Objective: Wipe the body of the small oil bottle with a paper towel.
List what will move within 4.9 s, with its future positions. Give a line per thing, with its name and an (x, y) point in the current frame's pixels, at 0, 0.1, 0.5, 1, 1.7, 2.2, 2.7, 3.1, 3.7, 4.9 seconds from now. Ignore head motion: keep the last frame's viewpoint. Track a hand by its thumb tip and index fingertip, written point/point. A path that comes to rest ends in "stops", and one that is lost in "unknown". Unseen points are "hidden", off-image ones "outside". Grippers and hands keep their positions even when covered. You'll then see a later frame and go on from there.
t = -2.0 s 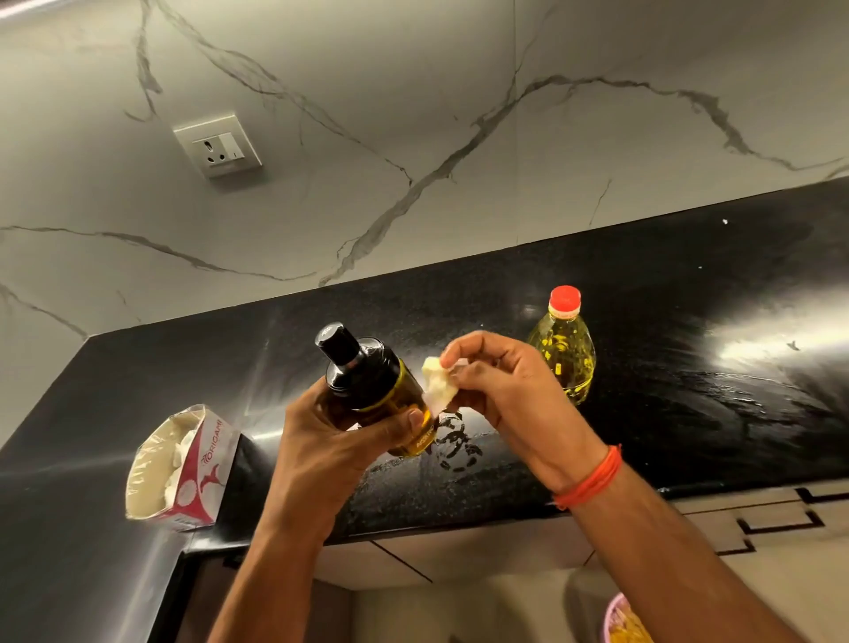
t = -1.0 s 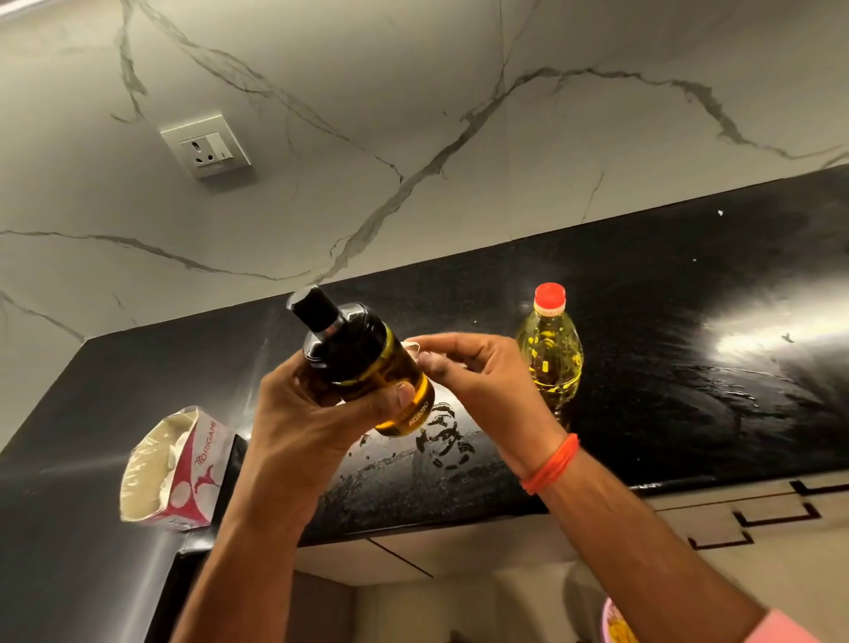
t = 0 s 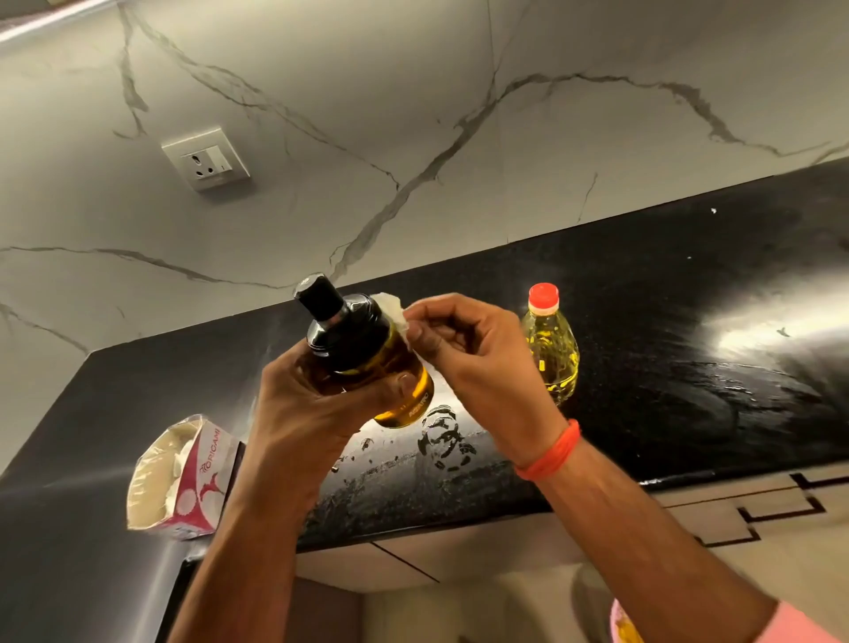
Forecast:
small oil bottle with black cap: (369, 358) (370, 355) (369, 332) (359, 318) (373, 333) (383, 329) (385, 356) (364, 341) (361, 354) (365, 373)
crumpled paper towel: (391, 312) (406, 330) (429, 336) (425, 365) (419, 322) (425, 321) (418, 328) (412, 333) (399, 318) (373, 298)
left hand: (404, 389)/(384, 328) (404, 390)/(384, 325) (413, 369)/(388, 314) (396, 344)/(372, 298) (418, 359)/(399, 304) (428, 365)/(408, 305) (422, 403)/(420, 327) (405, 371)/(382, 314) (406, 379)/(379, 333) (415, 415)/(396, 342)
right hand: (411, 336)/(403, 321) (414, 342)/(403, 332) (409, 371)/(394, 356) (419, 377)/(413, 365) (421, 367)/(419, 316) (370, 399)/(398, 324) (378, 421)/(380, 357) (374, 405)/(397, 331) (412, 319)/(406, 299) (401, 311)/(375, 290)

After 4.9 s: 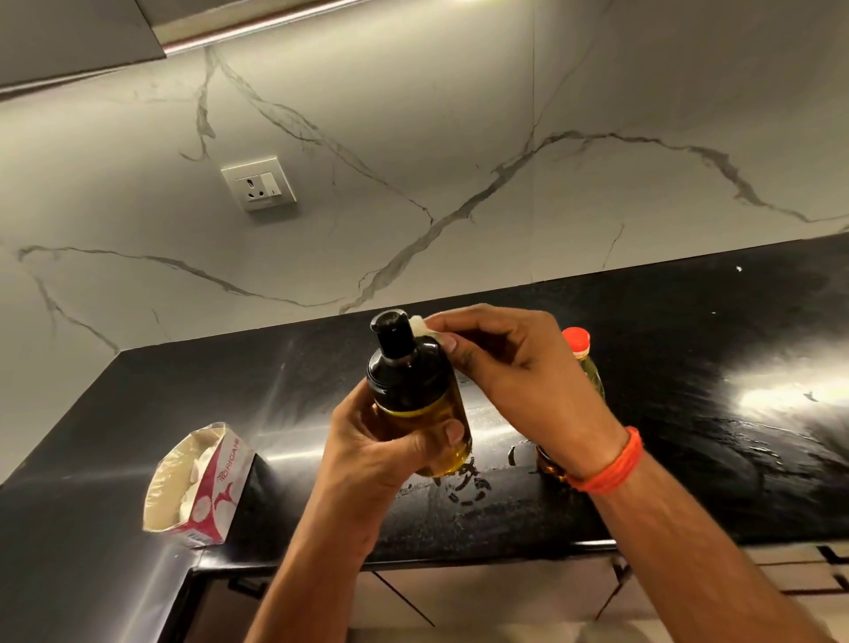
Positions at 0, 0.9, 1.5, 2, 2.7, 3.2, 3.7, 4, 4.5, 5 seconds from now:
small oil bottle with black cap: (418, 399) (423, 386) (392, 357) (401, 366) (403, 372) (409, 373) (400, 372) (410, 376) (411, 373) (389, 361)
crumpled paper towel: (422, 329) (452, 350) (481, 369) (451, 363) (454, 375) (453, 358) (438, 371) (452, 352) (455, 369) (462, 405)
left hand: (468, 444)/(444, 373) (476, 438)/(446, 365) (444, 399)/(404, 334) (451, 401)/(408, 341) (459, 430)/(429, 350) (463, 417)/(428, 346) (452, 401)/(419, 344) (465, 414)/(431, 350) (461, 414)/(437, 331) (447, 401)/(410, 321)
right hand: (447, 344)/(425, 322) (464, 370)/(452, 348) (488, 381)/(481, 322) (463, 387)/(450, 357) (456, 381)/(441, 356) (467, 350)/(453, 336) (448, 381)/(441, 336) (454, 357)/(458, 331) (454, 379)/(439, 363) (456, 419)/(443, 393)

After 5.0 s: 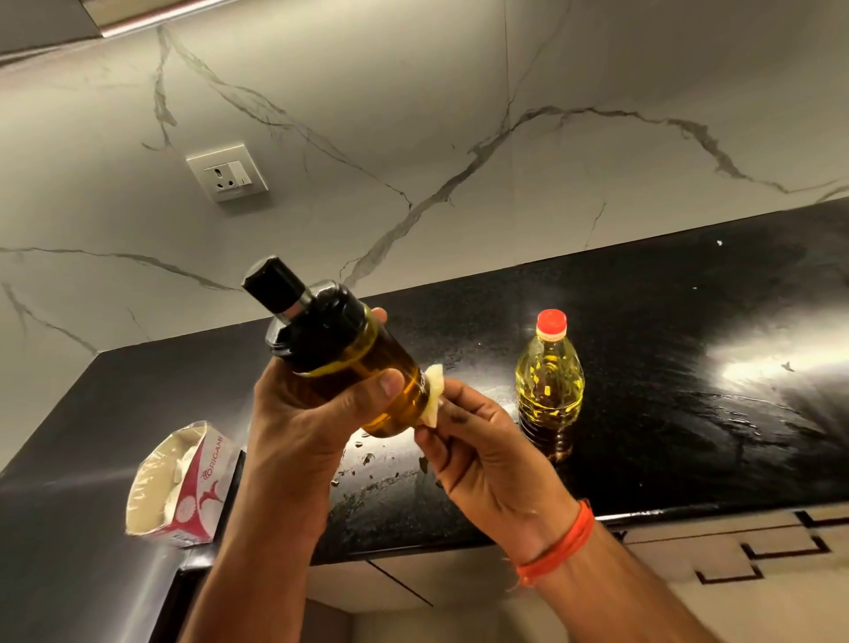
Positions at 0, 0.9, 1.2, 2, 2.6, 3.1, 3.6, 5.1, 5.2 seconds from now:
small oil bottle with black cap: (345, 355) (358, 356) (348, 358) (371, 346) (393, 345) (371, 357) (367, 366) hidden (373, 360)
crumpled paper towel: (432, 395) (441, 377) (418, 380) (399, 430) (405, 432) (430, 384) (441, 366) hidden (412, 352)
left hand: (405, 395)/(369, 312) (414, 394)/(372, 323) (419, 390)/(365, 325) (417, 380)/(387, 314) (440, 384)/(409, 317) (427, 383)/(384, 325) (426, 399)/(395, 325) unknown
right hand: (427, 409)/(414, 384) (449, 386)/(435, 368) (414, 399)/(414, 371) (392, 424)/(389, 420) (394, 428)/(386, 407) (426, 401)/(431, 372) (435, 381)/(411, 367) unknown

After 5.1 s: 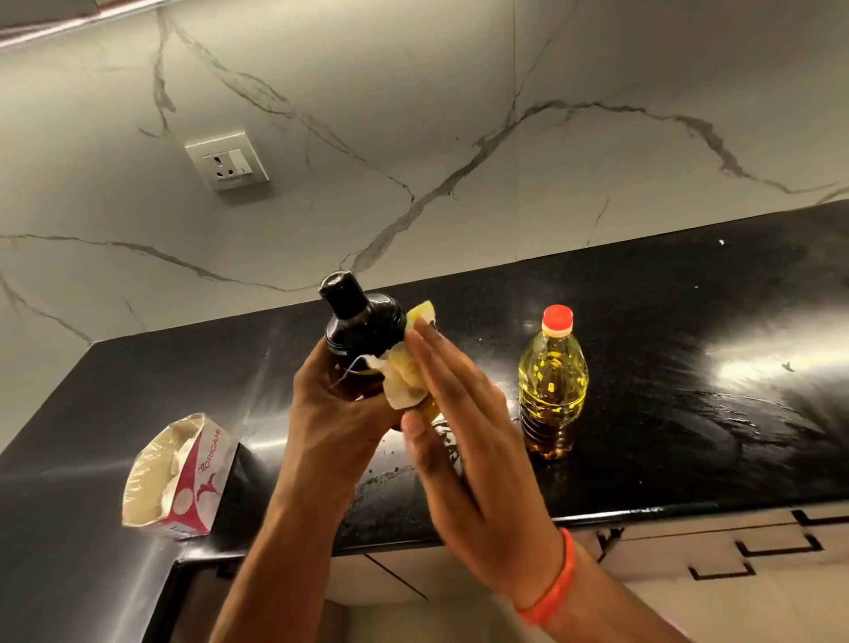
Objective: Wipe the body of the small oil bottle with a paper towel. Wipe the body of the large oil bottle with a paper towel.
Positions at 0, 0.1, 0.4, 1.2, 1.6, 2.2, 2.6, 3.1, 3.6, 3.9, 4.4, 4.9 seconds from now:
small oil bottle with black cap: hidden (381, 353) (404, 366) (410, 358) (411, 358) (424, 354) (407, 346) (386, 337) (382, 348) (376, 350) (372, 357) (377, 360)
crumpled paper towel: hidden (420, 345) (437, 325) (457, 347) (446, 334) (457, 337) (448, 344) (459, 399) (447, 413) (433, 422) (430, 436) (515, 408)

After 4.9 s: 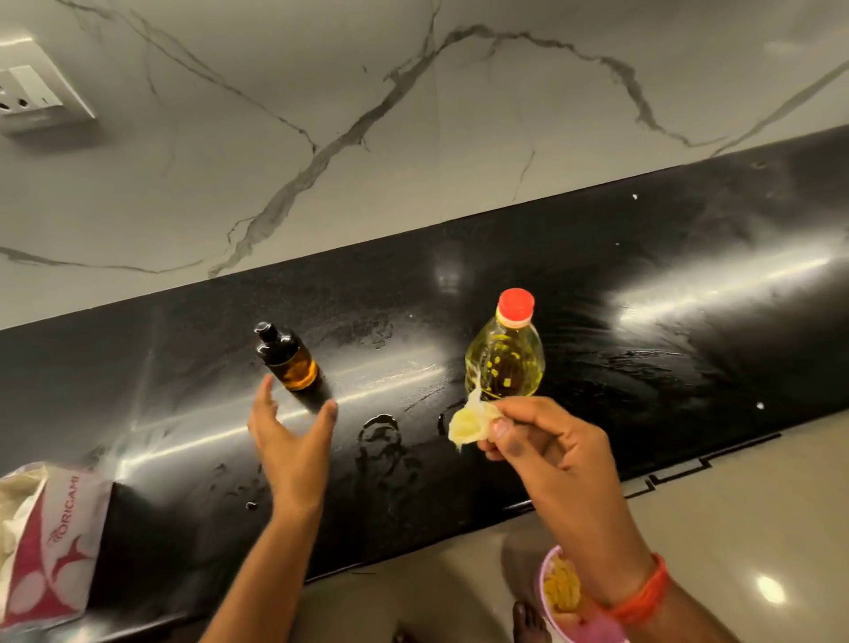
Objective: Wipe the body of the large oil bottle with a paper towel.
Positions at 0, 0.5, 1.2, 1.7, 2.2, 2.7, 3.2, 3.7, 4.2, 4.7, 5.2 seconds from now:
crumpled paper towel: (474, 420) (555, 332) (544, 346) (556, 336) (537, 349) (514, 330) (463, 354) (422, 324) (409, 288) (434, 295) (438, 335)
large oil bottle with red cap: (505, 358) (503, 371) (486, 368) (489, 367) (469, 391) (457, 383) (439, 372) (431, 380) (429, 375) (411, 365) (388, 366)
left hand: (333, 405)/(272, 375) (555, 402)/(494, 310) (540, 410)/(493, 353) (547, 408)/(502, 361) (551, 449)/(495, 377) (542, 453)/(503, 382) (545, 436)/(471, 363) (515, 438)/(444, 370) (502, 429)/(447, 376) (498, 425)/(414, 349) (482, 437)/(393, 348)
right hand: (494, 422)/(484, 407) (573, 337)/(567, 322) (551, 364)/(545, 351) (557, 347)/(564, 319) (562, 377)/(534, 355) (522, 325)/(503, 306) (476, 347)/(477, 309) (439, 347)/(436, 307) (425, 302)/(438, 259) (441, 297)/(440, 265) (451, 339)/(432, 301)

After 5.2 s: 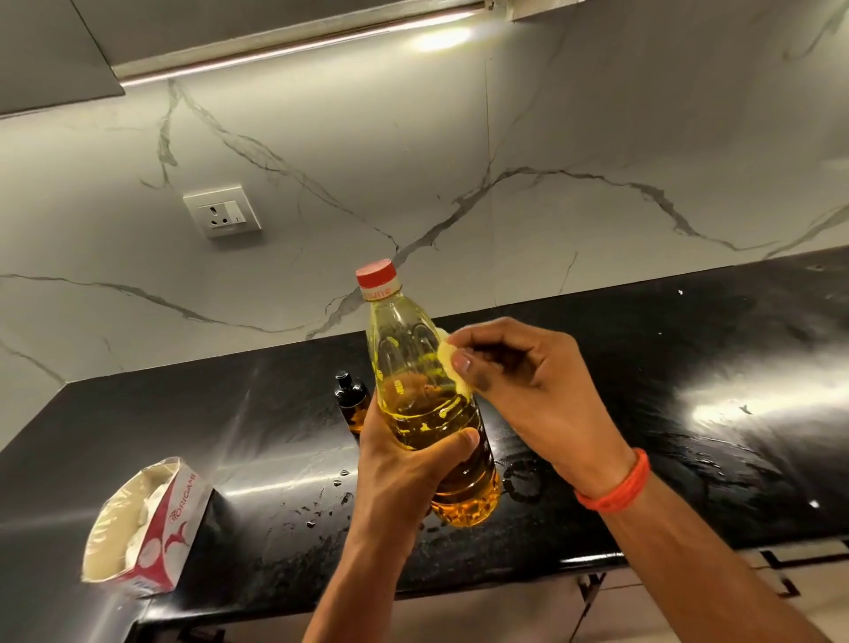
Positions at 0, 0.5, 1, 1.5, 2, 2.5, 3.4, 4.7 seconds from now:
crumpled paper towel: (452, 363) (443, 326) (438, 385) (484, 375) (468, 390) (474, 393) hidden (442, 317)
large oil bottle with red cap: (427, 398) (443, 395) (423, 372) (418, 365) (412, 371) (395, 353) (381, 334) (409, 362)
left hand: (480, 440)/(428, 378) (500, 450)/(452, 380) (483, 400)/(441, 360) (473, 409)/(430, 351) (469, 416)/(428, 355) (447, 397)/(412, 334) (434, 369)/(398, 321) (464, 391)/(420, 340)
right hand: (459, 366)/(451, 343) (458, 321)/(444, 313) (440, 388)/(448, 372) (488, 387)/(483, 375) (473, 397)/(473, 370) (478, 409)/(472, 389) (463, 450)/(460, 437) (455, 338)/(442, 305)

